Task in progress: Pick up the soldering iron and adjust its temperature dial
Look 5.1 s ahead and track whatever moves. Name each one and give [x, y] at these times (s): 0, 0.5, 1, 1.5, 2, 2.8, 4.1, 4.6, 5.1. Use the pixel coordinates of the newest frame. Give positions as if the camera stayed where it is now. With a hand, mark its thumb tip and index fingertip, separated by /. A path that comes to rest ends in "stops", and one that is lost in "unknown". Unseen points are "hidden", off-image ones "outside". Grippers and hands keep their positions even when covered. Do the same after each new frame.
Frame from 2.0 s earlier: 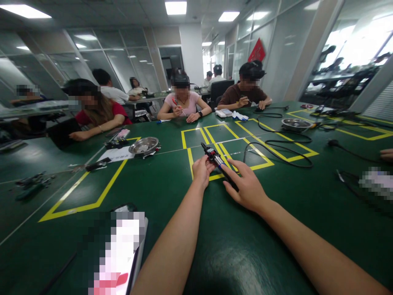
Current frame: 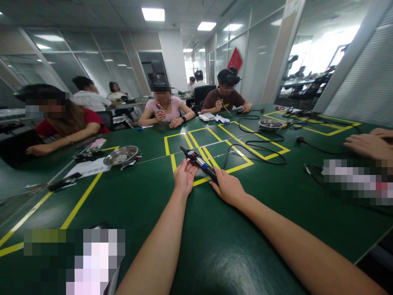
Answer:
right hand: [211, 182]/[214, 168] [212, 182]/[214, 169] [212, 182]/[214, 169] [212, 182]/[213, 169] [210, 187]/[212, 166] [213, 186]/[209, 183] unknown

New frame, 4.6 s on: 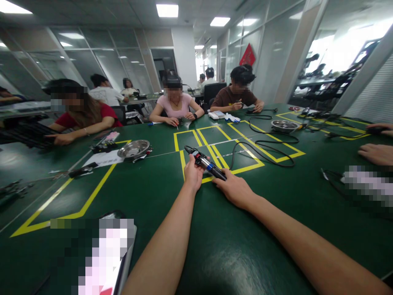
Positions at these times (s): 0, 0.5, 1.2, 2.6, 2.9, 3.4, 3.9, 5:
black corded soldering iron with blue band: [209, 166] [208, 167] [208, 167] [212, 163] [216, 162] stops
left hand: [191, 154]/[200, 154] [191, 156]/[198, 155] [191, 155]/[198, 154] [191, 153]/[200, 151] [197, 154]/[205, 152] [196, 154]/[204, 150] [196, 153]/[204, 150] [201, 156]/[203, 153]
right hand: [220, 186]/[214, 180] [219, 185]/[221, 168] [223, 183]/[220, 165] [227, 183]/[232, 179] [231, 180]/[236, 176] [233, 181]/[238, 181] [236, 180]/[238, 180] [236, 179]/[239, 181]

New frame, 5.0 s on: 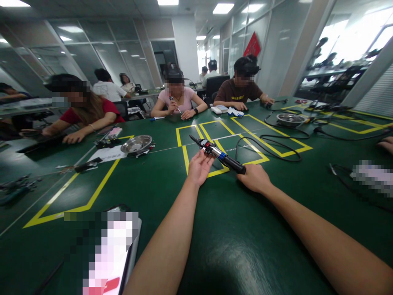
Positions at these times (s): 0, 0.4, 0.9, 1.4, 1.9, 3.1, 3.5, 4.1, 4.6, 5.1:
black corded soldering iron with blue band: [221, 156] [221, 155] [219, 152] [220, 153] [221, 153] [217, 152] [250, 141] [283, 146] [241, 129] [215, 152]
left hand: [203, 151]/[206, 148] [203, 151]/[206, 147] [201, 150]/[203, 147] [200, 151]/[203, 150] [208, 160]/[207, 153] [202, 152]/[202, 148] [206, 153]/[206, 151] [208, 155]/[207, 154] [203, 151]/[205, 151] [189, 148]/[194, 148]
right hand: [240, 174]/[242, 176] [237, 172]/[243, 172] [225, 163]/[231, 159] [230, 159]/[233, 157] [232, 159]/[235, 156] [226, 162]/[230, 156] [241, 145]/[247, 148] [286, 138]/[289, 145] [239, 144]/[244, 144] [224, 158]/[228, 155]

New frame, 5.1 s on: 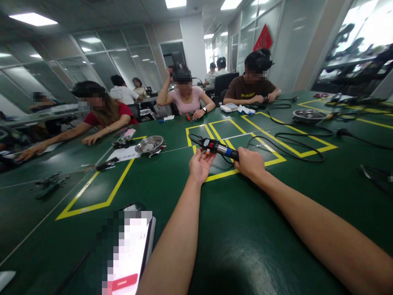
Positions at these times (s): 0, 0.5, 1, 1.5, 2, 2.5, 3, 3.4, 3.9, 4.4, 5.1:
left hand: [200, 148]/[205, 147] [216, 156]/[215, 149] [216, 155]/[216, 150] [216, 154]/[215, 148] [215, 152]/[214, 148] [214, 152]/[213, 149] [215, 152]/[215, 150] [213, 152]/[212, 148] stops
right hand: [236, 158]/[240, 155] [239, 159]/[244, 156] [238, 158]/[243, 157] [238, 159]/[244, 157] [238, 158]/[244, 157] [238, 159]/[243, 158] [238, 159]/[244, 158] [237, 159]/[243, 158] [237, 160]/[242, 158] [236, 167]/[239, 162] [235, 164]/[240, 158]

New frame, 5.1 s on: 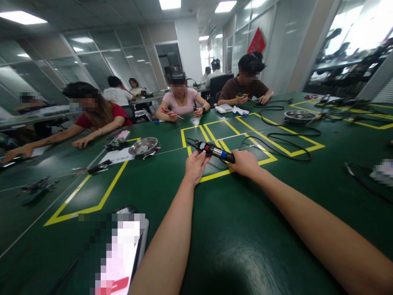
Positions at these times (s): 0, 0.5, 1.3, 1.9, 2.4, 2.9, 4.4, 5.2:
black corded soldering iron with blue band: [222, 154] [220, 154] [221, 153] [258, 141] [301, 143] hidden [225, 153] [225, 152]
left hand: [206, 152]/[206, 148] [205, 153]/[204, 149] [205, 152]/[205, 148] [226, 164]/[224, 153] [223, 162]/[222, 155] [216, 155]/[219, 161] [211, 154]/[210, 157] [209, 152]/[210, 156]
right hand: [229, 164]/[233, 158] [227, 161]/[231, 157] [228, 160]/[232, 156] [247, 142]/[253, 144] [304, 137]/[308, 141] unknown

